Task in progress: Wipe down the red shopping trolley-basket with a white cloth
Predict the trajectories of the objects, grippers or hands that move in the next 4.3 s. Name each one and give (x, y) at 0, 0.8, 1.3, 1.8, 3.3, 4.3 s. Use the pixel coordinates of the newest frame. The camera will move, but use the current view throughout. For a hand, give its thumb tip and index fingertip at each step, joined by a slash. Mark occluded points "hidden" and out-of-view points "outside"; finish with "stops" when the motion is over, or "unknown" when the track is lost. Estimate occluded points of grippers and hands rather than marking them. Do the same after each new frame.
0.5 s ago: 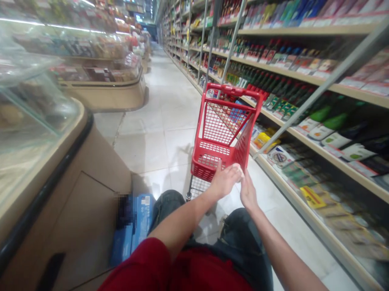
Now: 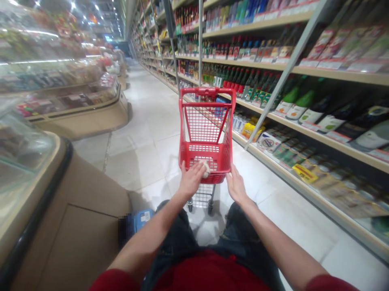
red shopping trolley-basket: (205, 139) (206, 140) (206, 138) (199, 139) (200, 147) (201, 145)
white cloth: (205, 169) (195, 168) (212, 166) (212, 158) (190, 141) (206, 148)
left hand: (202, 174)/(207, 168) (192, 172)/(197, 168) (208, 171)/(214, 167) (209, 165)/(214, 160) (185, 147)/(193, 141) (201, 153)/(207, 147)
right hand: (227, 173)/(229, 160) (224, 171)/(234, 159) (229, 164)/(230, 154) (224, 176)/(220, 169) (234, 170)/(234, 159) (239, 172)/(239, 160)

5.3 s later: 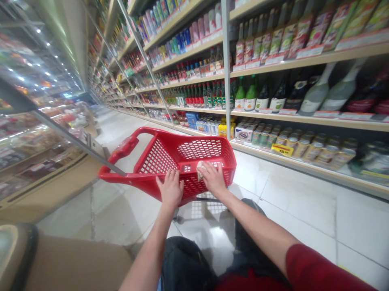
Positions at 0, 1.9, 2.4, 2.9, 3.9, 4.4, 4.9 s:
red shopping trolley-basket: (176, 164) (201, 159) (201, 159) (201, 159) (192, 162) (193, 162) (190, 163)
white cloth: (201, 169) hidden (209, 166) (187, 172) (185, 166) (196, 163) (207, 161)

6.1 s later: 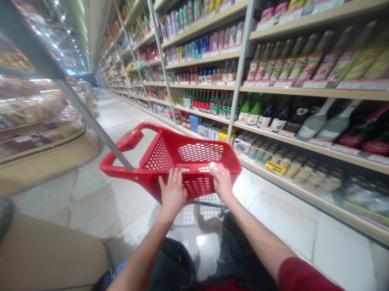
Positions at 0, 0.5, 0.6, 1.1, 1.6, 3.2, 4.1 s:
red shopping trolley-basket: (182, 164) (186, 163) (187, 163) (188, 163) stops
white cloth: (213, 167) (210, 166) (206, 167) (198, 168) (188, 166) (175, 172) hidden
left hand: (182, 187)/(181, 171) (180, 187)/(178, 170) (177, 187)/(176, 171) (177, 188)/(175, 171) (193, 185)/(193, 168) (171, 178)/(177, 169) unknown
right hand: (218, 175)/(212, 169) (215, 175)/(209, 168) (211, 175)/(206, 169) (204, 177)/(197, 170) (193, 182)/(189, 167) (207, 185)/(202, 172) (208, 184)/(203, 170)

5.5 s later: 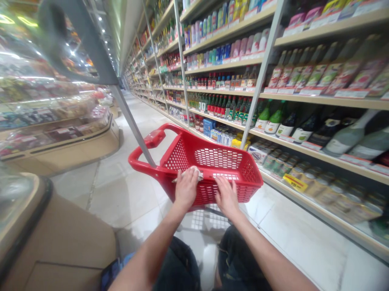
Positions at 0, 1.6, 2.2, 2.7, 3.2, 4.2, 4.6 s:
red shopping trolley-basket: (202, 167) (200, 170) (200, 170) (199, 172) (200, 176) (209, 188) (200, 199)
white cloth: (197, 174) (196, 179) (210, 179) (220, 178) (243, 179) (191, 184) (85, 88)
right hand: (220, 192)/(214, 178) (201, 182)/(196, 175) (203, 181)/(198, 176) (227, 186)/(221, 179) (250, 190)/(243, 181) (197, 194)/(189, 184) (116, 117)/(80, 96)

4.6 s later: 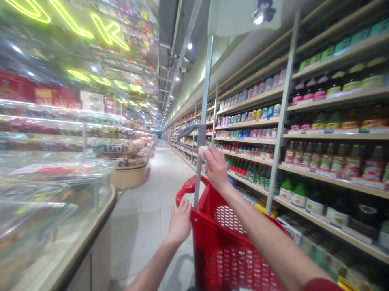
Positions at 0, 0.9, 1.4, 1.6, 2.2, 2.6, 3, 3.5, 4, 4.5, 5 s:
red shopping trolley-basket: (230, 238) (230, 237) (235, 232) stops
white cloth: (203, 153) (191, 206) (196, 231) (195, 257) (208, 261) (214, 260) (204, 268) (197, 222) (203, 264) (202, 250) (202, 249)
left hand: (187, 220)/(191, 205) (182, 225)/(192, 209) (178, 218)/(186, 205) (176, 220)/(184, 206) (215, 268)/(216, 263) (219, 272)/(215, 262) (212, 285)/(211, 270) (190, 249)/(188, 241) (207, 267)/(206, 258) (201, 284)/(203, 270) (190, 276)/(191, 258)
right hand: (208, 164)/(200, 155) (197, 215)/(189, 211) (199, 244)/(190, 241) (203, 264)/(192, 260) (211, 252)/(209, 250) (218, 260)/(218, 250) outside/(204, 261) (202, 232)/(195, 223) (206, 273)/(206, 249) (204, 264)/(195, 251) (205, 262)/(196, 256)

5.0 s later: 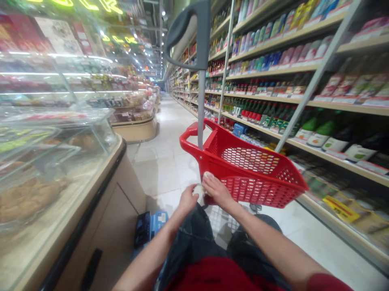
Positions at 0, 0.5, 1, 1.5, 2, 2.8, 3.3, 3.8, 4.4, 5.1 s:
white cloth: (207, 178) (219, 176) (234, 176) (253, 180) (262, 183) (286, 197) (274, 189) (298, 186) (285, 178) (272, 175)
left hand: (197, 194)/(198, 184) (203, 191)/(208, 184) (224, 190)/(228, 177) (244, 196)/(249, 182) (247, 195)/(252, 180) (274, 206)/(280, 190) (281, 194)/(281, 197) (266, 206)/(269, 196) (241, 175)/(243, 162) (234, 176)/(237, 163)
right hand: (209, 186)/(201, 183) (221, 185)/(213, 179) (233, 187)/(227, 179) (252, 192)/(246, 183) (261, 194)/(256, 185) (291, 207)/(280, 195) (273, 199)/(276, 184) (293, 198)/(287, 186) (280, 184)/(276, 171) (254, 175)/(253, 165)

